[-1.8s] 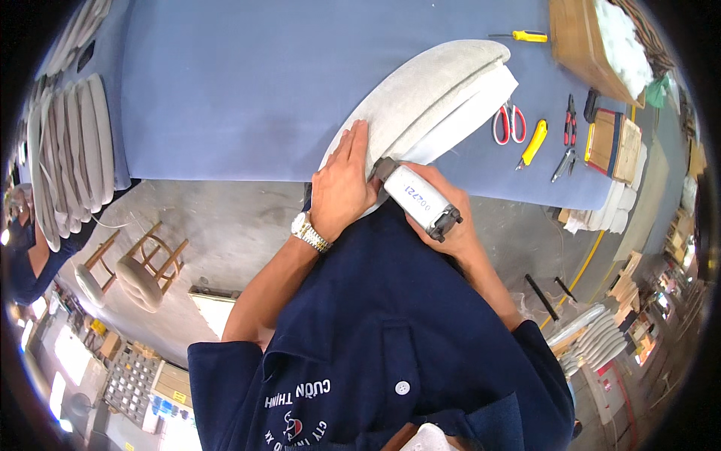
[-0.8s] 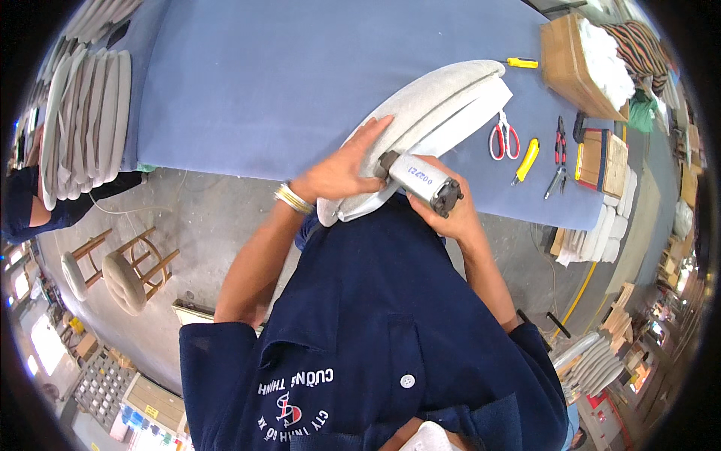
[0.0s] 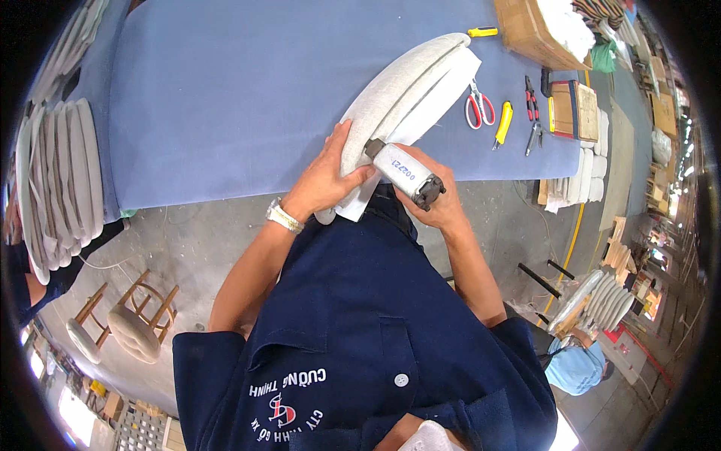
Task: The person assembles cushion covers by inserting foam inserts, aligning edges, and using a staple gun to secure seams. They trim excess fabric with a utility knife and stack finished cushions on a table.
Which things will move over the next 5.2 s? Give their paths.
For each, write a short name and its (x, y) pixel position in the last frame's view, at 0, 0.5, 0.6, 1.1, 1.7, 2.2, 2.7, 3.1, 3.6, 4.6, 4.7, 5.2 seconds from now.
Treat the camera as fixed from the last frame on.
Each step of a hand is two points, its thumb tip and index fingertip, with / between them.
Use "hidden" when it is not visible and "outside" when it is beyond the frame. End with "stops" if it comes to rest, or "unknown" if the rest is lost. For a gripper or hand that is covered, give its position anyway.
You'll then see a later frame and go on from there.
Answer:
light grey upholstered cushion: (400, 110) (397, 113) (397, 114) (398, 116) (397, 112) (397, 113) (396, 116) (397, 115) (395, 118) (387, 119) stops
silver pneumatic staple gun: (403, 173) (405, 181) (406, 181) (403, 187) (395, 181) (391, 184) (386, 193) (385, 199) (383, 200) (365, 199) stops
left hand: (367, 169)/(345, 123) (360, 182)/(338, 133) (360, 184)/(339, 134) (360, 186)/(343, 133) (361, 187)/(344, 133) (362, 185)/(346, 127) (354, 199)/(330, 143) (340, 198)/(331, 140) (342, 197)/(331, 140) (336, 203)/(314, 154) (337, 200)/(319, 152) (334, 202)/(335, 158)
right hand: (397, 192)/(393, 147) (395, 202)/(394, 159) (398, 203)/(394, 161) (395, 211)/(394, 166) (392, 209)/(387, 166) (387, 218)/(385, 172) (381, 210)/(380, 166) (379, 217)/(377, 175) (379, 218)/(378, 177) (367, 214)/(360, 173) (371, 213)/(364, 173) (371, 219)/(362, 177)

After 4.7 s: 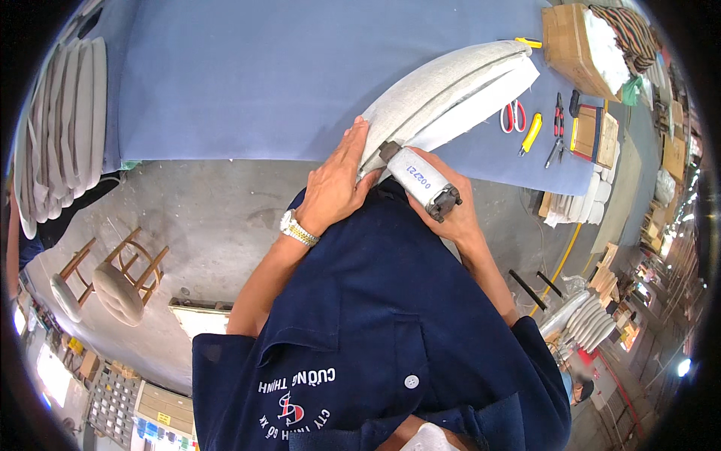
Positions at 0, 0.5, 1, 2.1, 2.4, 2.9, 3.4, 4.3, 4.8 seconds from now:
light grey upholstered cushion: (439, 101) (441, 97) (440, 101) (438, 99) (432, 78) (418, 52) (432, 59) (378, 45) (382, 45)
silver pneumatic staple gun: (419, 179) (420, 182) (420, 185) (412, 190) (460, 173) (466, 111) stops
left hand: (372, 172)/(363, 119) (367, 174)/(381, 129) (369, 171)/(367, 122) (369, 178)/(367, 126) (368, 145)/(375, 114) (398, 135)/(389, 102) (429, 144)/(424, 120) (317, 191)/(291, 179) (362, 124)/(323, 97)
right hand: (411, 191)/(410, 149) (408, 197)/(408, 153) (410, 198)/(409, 154) (408, 210)/(404, 161) (460, 189)/(456, 153) (464, 19)/(463, 19) (441, 15)/(444, 2) (393, 52)/(356, 48) (424, 104)/(419, 85)

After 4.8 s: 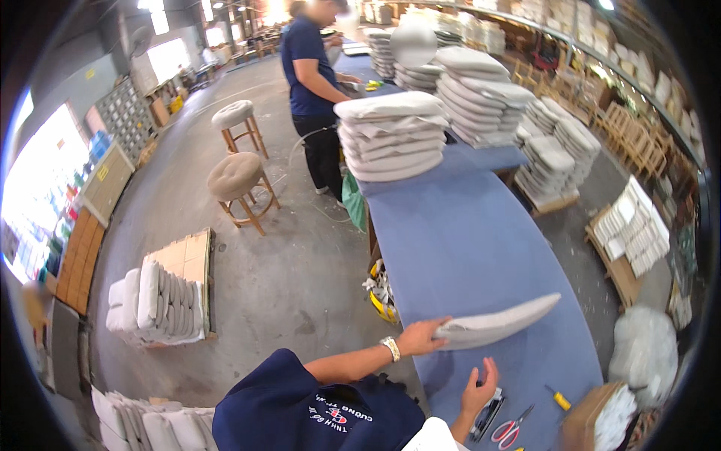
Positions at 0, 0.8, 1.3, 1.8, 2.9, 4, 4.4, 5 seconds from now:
light grey upholstered cushion: (496, 325) (498, 341) (528, 334) (514, 328) (515, 331) (523, 332) (543, 336) (508, 336)
yellow utility knife: hidden hidden outside (597, 334) (584, 290) (582, 332) (566, 373) (548, 391)
thin grey-white fabric strip: hidden hidden hidden hidden (536, 291) (539, 301) (553, 315) (517, 350)
left hand: (446, 345)/(450, 318) (456, 391)/(462, 362) (542, 349)/(556, 333) (536, 295)/(537, 283) (536, 292)/(531, 296) (546, 289)/(540, 290) (574, 293)/(568, 294) (518, 342)/(518, 331)
right hand: (476, 372)/(485, 361) (507, 441)/(514, 444) outside (568, 348)/(571, 345) (548, 304)/(552, 300) (535, 329)/(542, 325) (511, 364)/(518, 361) (509, 367)/(519, 363)

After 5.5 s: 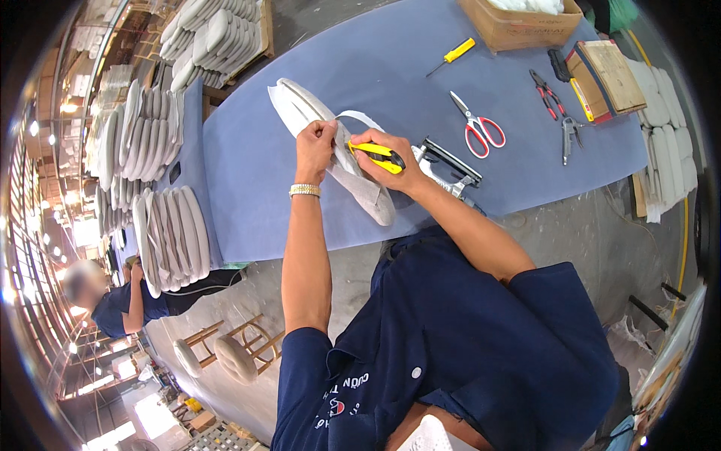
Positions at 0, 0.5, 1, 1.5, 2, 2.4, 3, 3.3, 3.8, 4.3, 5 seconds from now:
yellow utility knife: (379, 157) (404, 191) (396, 191) (408, 193) (410, 204) (425, 202) (418, 208) (412, 217) (407, 198) (401, 216) (407, 214)
thin grey-white fabric strip: (351, 116) (348, 112) (365, 163) (373, 151) (366, 150) (378, 152) (374, 145) (359, 148) stops
left hand: (335, 120)/(336, 130) (334, 120)/(339, 126) (358, 178)/(349, 181) (374, 158)/(360, 167) (361, 160)/(356, 170) (376, 155)/(371, 165) (372, 150)/(372, 155) (352, 152)/(355, 170) (345, 157)/(350, 175) (347, 156)/(352, 174) (343, 153)/(345, 170)
right hand: (359, 155)/(358, 144) (382, 188)/(382, 176) (379, 191)/(376, 176) (391, 190)/(389, 174) (396, 204)/(392, 190) (413, 199)/(408, 186) (406, 208)/(404, 191) (397, 218)/(395, 202) (389, 201)/(389, 184) (386, 214)/(384, 198) (394, 209)/(392, 194)

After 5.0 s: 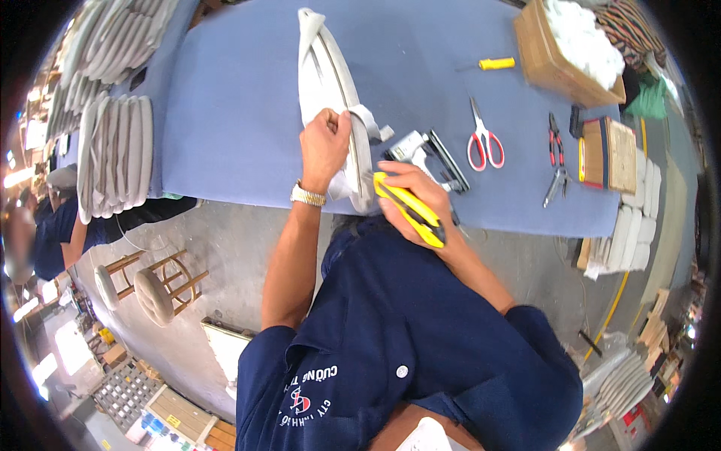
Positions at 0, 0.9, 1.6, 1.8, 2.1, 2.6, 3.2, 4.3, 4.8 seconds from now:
light grey upholstered cushion: (335, 107) (295, 136) stops
yellow utility knife: (410, 210) (501, 132) stops
thin grey-white fabric strip: (364, 116) (341, 145) (289, 174) (237, 210) (204, 285) (233, 296) hidden hidden hidden
left hand: (346, 113)/(339, 130) (350, 176)/(354, 182) (270, 219)/(275, 218) (256, 244)/(258, 239) (219, 281)/(224, 274) (231, 317)/(231, 311) (237, 327)/(236, 320) (244, 281)/(242, 271) (293, 185)/(283, 180)
right hand: (389, 196)/(395, 180) (364, 169)/(353, 148) (329, 177)/(324, 179) (253, 212)/(250, 210) (208, 289)/(205, 281) (240, 297)/(239, 294) (270, 216)/(276, 198) (394, 189)/(394, 183) (425, 132)/(422, 130)

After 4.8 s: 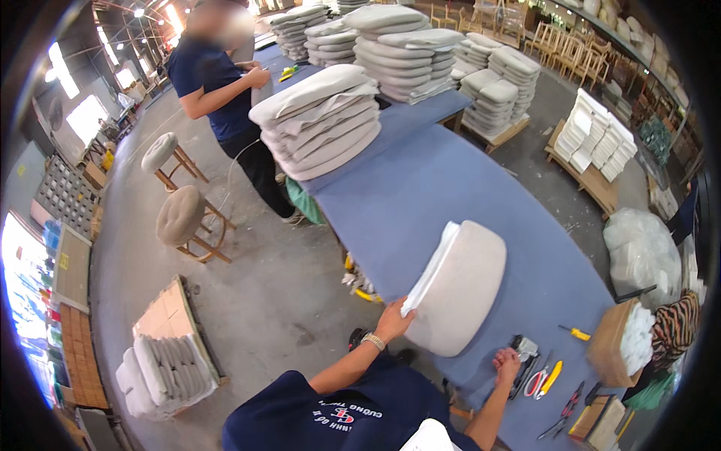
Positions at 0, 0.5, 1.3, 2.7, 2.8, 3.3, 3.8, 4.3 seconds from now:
light grey upholstered cushion: (456, 289) (465, 289) (492, 323) (477, 330) (477, 330) (475, 337) stops
left hand: (416, 311)/(407, 299) (437, 290)/(428, 300) (407, 353)/(417, 332) (520, 306)/(521, 300) (520, 307)/(521, 301) (526, 314)/(525, 303) (522, 320)/(527, 309) (523, 314)/(531, 301)
right hand: (509, 350)/(507, 347) (480, 319)/(477, 322) (504, 328)/(523, 305) (526, 296)/(522, 296) (526, 300)/(523, 298) (529, 313)/(531, 309) (531, 321)/(533, 315) (530, 314)/(536, 306)

